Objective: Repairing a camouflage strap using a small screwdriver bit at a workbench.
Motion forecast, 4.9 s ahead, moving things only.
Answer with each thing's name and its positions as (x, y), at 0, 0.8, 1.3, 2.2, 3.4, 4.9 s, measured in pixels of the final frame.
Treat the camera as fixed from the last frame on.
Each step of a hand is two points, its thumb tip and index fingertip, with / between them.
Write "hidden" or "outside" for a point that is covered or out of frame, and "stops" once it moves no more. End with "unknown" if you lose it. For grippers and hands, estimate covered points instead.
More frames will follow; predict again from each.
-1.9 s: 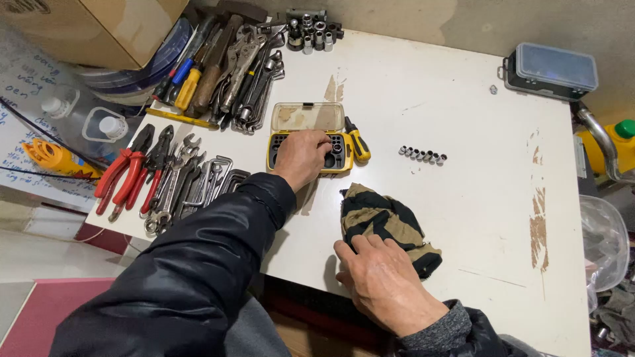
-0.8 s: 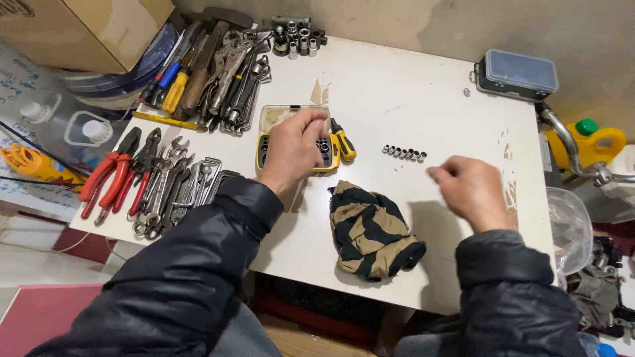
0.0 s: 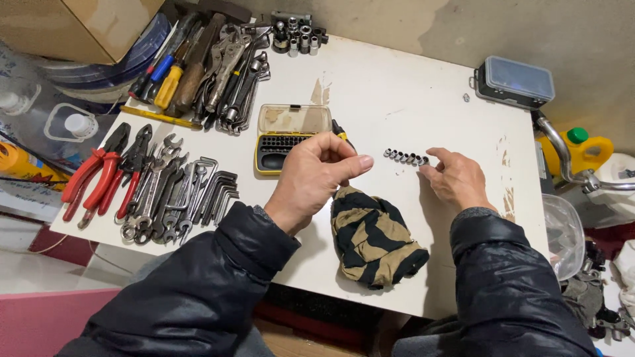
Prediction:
camouflage cloth: (375, 239) (375, 239) (375, 239) (375, 239) (359, 230) (374, 212)
small chrome socket: (424, 161) (436, 167) (395, 166) hidden (340, 173) hidden
left hand: (370, 160)/(356, 157) (376, 169)/(367, 168) (373, 163)/(374, 172) (345, 126)/(350, 128) (339, 162)/(348, 163) (373, 203)/(373, 203)
right hand: (425, 166)/(430, 154) (432, 167)/(435, 166) (398, 166)/(390, 155) outside (372, 261)/(371, 242) (388, 198)/(382, 176)

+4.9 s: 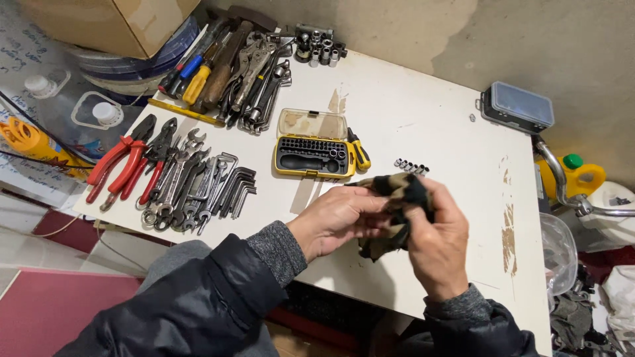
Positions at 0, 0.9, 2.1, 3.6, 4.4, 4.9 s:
camouflage cloth: (396, 210) (391, 213) (405, 213) (401, 225) (399, 224) (396, 234)
left hand: (390, 204)/(389, 205) (386, 203)/(398, 204) (398, 200)/(396, 210) (394, 209)/(388, 214) (389, 208)/(383, 212) (385, 209)/(379, 215)
right hand: (407, 199)/(402, 179) (402, 218)/(395, 194) (411, 199)/(406, 182) (412, 209)/(407, 194) (405, 213)/(397, 193) (402, 225)/(394, 203)

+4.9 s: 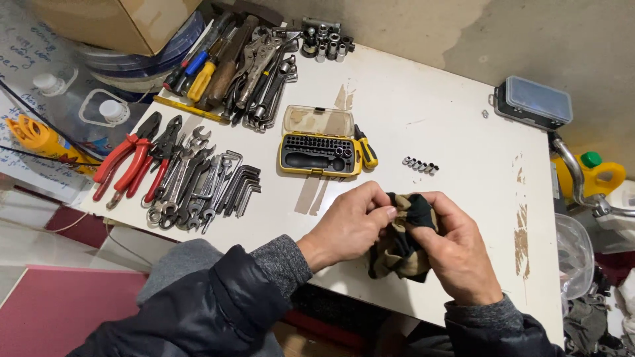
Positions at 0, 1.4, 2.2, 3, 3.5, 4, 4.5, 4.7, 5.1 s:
camouflage cloth: (403, 236) (407, 219) (395, 220) (408, 219) (390, 228) (420, 213) (385, 223) (388, 226) (390, 232)
small chrome socket: hidden (393, 197) hidden (390, 208) (389, 201) (362, 219) hidden hidden hidden
left hand: (392, 209)/(385, 216) (391, 190)/(392, 198) (397, 195)/(396, 202) (388, 200)/(394, 204) (386, 192)/(397, 193) (360, 210)/(363, 220) (377, 194)/(379, 203) (383, 198)/(379, 209) (391, 205)/(385, 208)
right hand: (410, 226)/(402, 204) (418, 210)/(417, 195) (407, 208)/(401, 187) (439, 218)/(437, 194) (390, 256)/(392, 239) (479, 225)/(474, 200) (388, 223)/(391, 195) (392, 218)/(394, 205) (399, 226)/(404, 217)

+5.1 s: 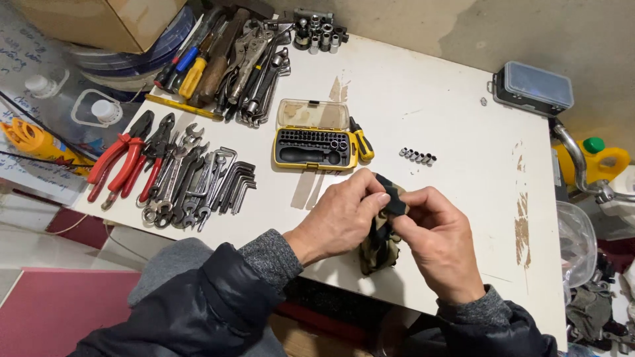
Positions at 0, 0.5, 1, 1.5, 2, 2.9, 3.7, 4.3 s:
camouflage cloth: (383, 224) (379, 225) (379, 228) (379, 231) (378, 233) (378, 239) (389, 221) (390, 232)
left hand: (383, 196)/(377, 200) (386, 192)/(381, 197) (386, 202)/(381, 206) (389, 200)/(382, 207) (389, 203)/(382, 208) (390, 205)/(385, 212) (385, 183)/(401, 187) (395, 198)/(395, 201)
right hand: (392, 218)/(397, 208) (401, 211)/(401, 194) (397, 217)/(402, 204) (395, 220)/(402, 207) (396, 224)/(404, 210) (398, 223)/(409, 213) (424, 200)/(428, 185) (409, 197)/(419, 188)

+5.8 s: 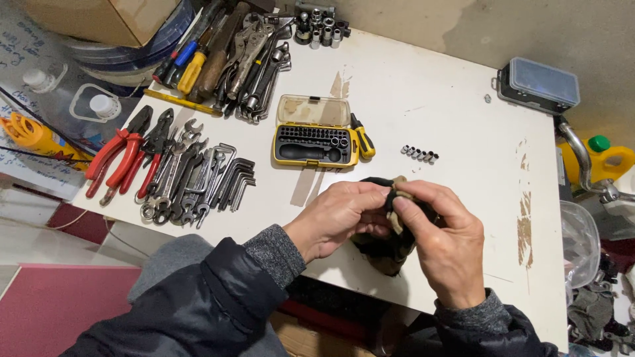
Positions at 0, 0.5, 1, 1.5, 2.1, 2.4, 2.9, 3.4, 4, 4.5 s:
left hand: (392, 197)/(397, 203) (391, 196)/(395, 207) (391, 201)/(397, 207) (384, 193)/(388, 191) (395, 203)/(395, 208) (388, 206)/(395, 204) (389, 199)/(401, 198) (397, 205)/(400, 212) (385, 186)/(396, 186) (388, 180)/(390, 189)
right hand: (398, 204)/(398, 188) (399, 197)/(398, 182) (402, 199)/(402, 183) (388, 201)/(390, 192) (406, 197)/(406, 190) (398, 202)/(400, 194) (398, 196)/(400, 188) (412, 192)/(410, 186) (422, 194)/(428, 177) (401, 201)/(402, 190)

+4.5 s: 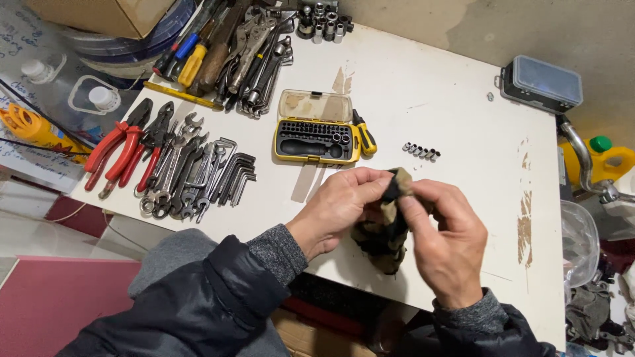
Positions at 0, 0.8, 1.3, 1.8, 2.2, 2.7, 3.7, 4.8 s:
left hand: (392, 178)/(394, 187) (393, 198)/(403, 195) (395, 197)/(399, 197) (395, 194)/(397, 197) (395, 193)/(395, 194) (396, 189)/(400, 189) (394, 185)/(404, 187) (392, 185)/(405, 186)
right hand: (405, 199)/(407, 188) (411, 200)/(413, 190) (415, 197)/(420, 188) (415, 197)/(421, 185) (412, 196)/(414, 187) (422, 192)/(425, 183) (425, 191)/(425, 180) (402, 199)/(403, 193)

